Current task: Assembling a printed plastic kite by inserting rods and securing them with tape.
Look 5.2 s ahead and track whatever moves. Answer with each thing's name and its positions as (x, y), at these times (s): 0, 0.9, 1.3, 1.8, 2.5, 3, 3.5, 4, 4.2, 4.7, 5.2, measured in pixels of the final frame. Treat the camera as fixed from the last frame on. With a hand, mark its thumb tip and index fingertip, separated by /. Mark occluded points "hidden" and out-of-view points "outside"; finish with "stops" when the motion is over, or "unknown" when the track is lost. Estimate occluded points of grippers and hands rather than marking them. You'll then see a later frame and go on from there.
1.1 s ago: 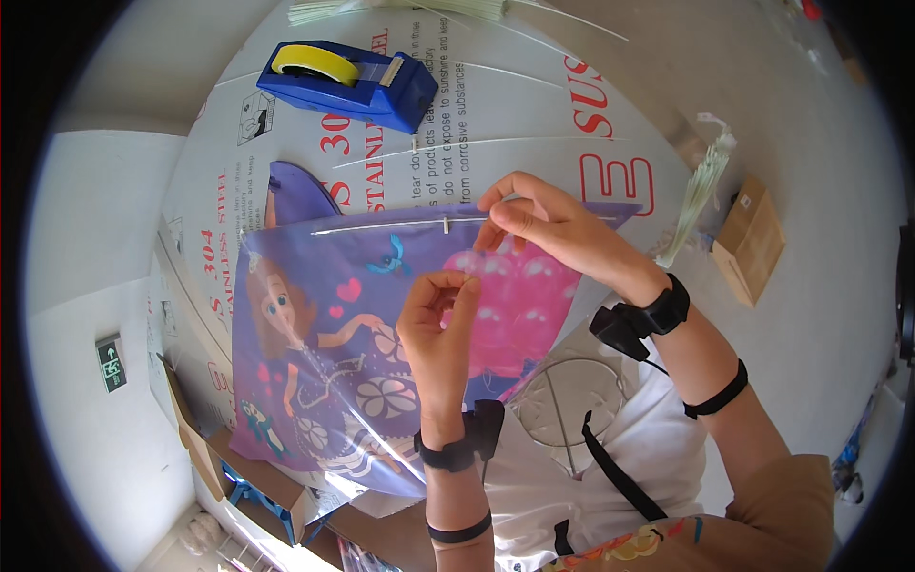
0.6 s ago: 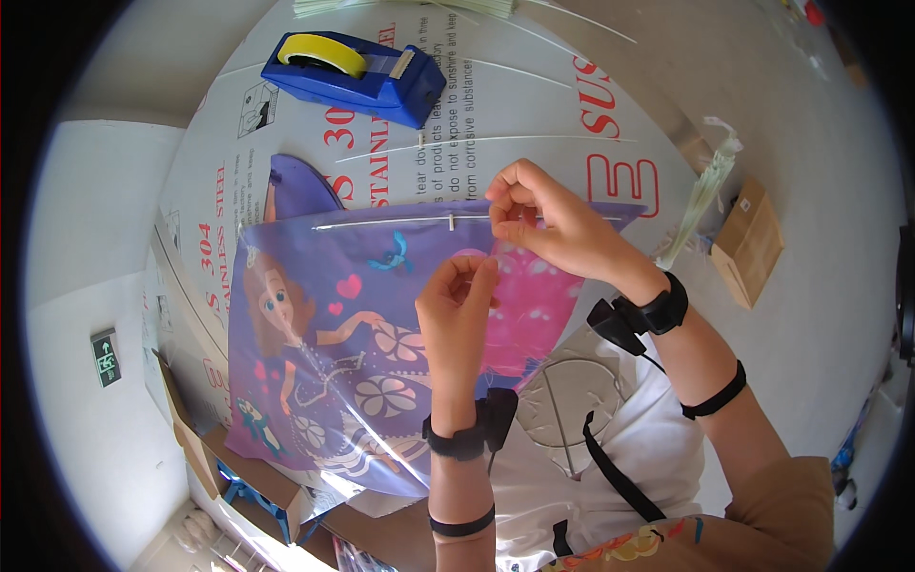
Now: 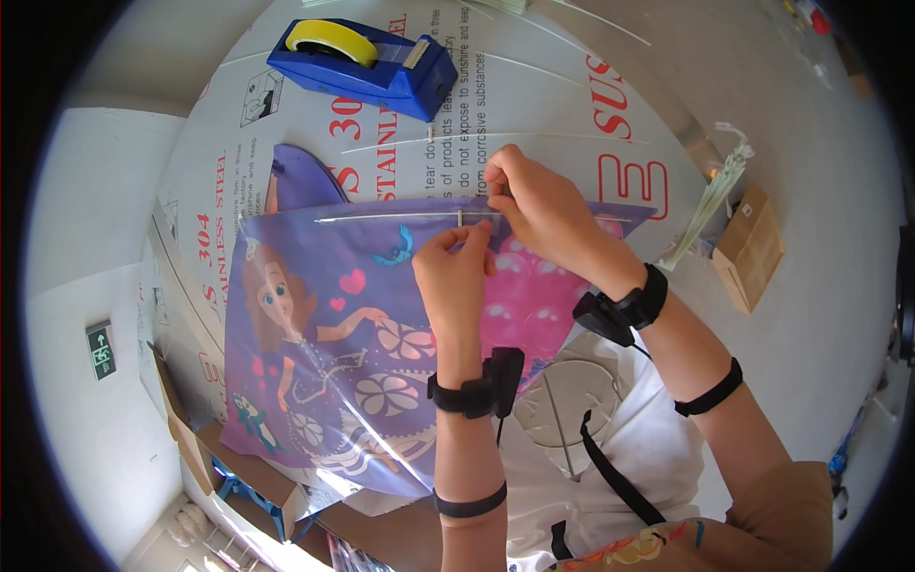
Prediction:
piece of clear tape: hidden hidden hidden hidden (407, 58) (432, 75) (485, 155) (446, 246) (434, 234) (424, 217) (434, 214)
left hand: (484, 224)/(486, 238) (492, 209)/(486, 242) (483, 219)/(471, 260) (386, 77)/(383, 101) (395, 59)/(396, 86) (420, 64)/(417, 82) (468, 168)/(459, 171) (449, 257)/(445, 251) (435, 240)/(428, 236) (422, 226)/(419, 226) (436, 221)/(408, 225)
right hand: (500, 199)/(500, 177) (505, 198)/(502, 178) (490, 196)/(495, 176) (494, 183)/(500, 165) (489, 185)/(495, 167) (489, 187)/(496, 166) (496, 156)/(494, 149) (448, 243)/(437, 209) (435, 231)/(433, 193) (436, 204)/(439, 173) (442, 197)/(439, 173)

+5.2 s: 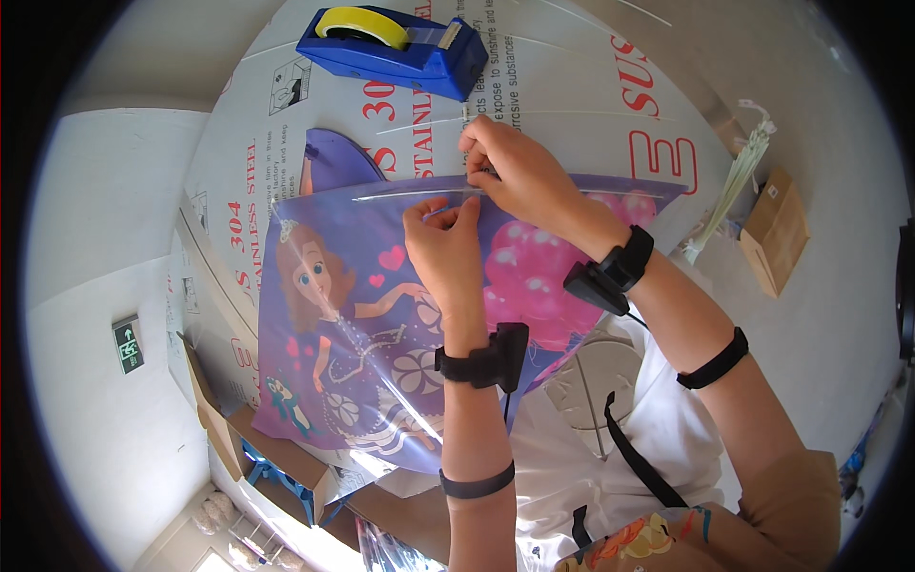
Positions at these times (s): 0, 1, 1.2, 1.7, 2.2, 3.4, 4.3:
thin white kite rod: (508, 114) (508, 114) (508, 114) (508, 114) (508, 114) (521, 108) (538, 154)
left hand: (472, 197)/(445, 203) (469, 204)/(441, 208) (492, 231)/(468, 200) (504, 244)/(479, 197) (500, 239)/(476, 195) (405, 430)/(363, 426) (464, 373)/(416, 355)
right hand: (478, 174)/(475, 150) (468, 160)/(474, 134) (503, 136)/(511, 114) (529, 146)/(539, 117) (493, 178)/(495, 153) (606, 130)/(600, 115) (704, 234)/(699, 231)

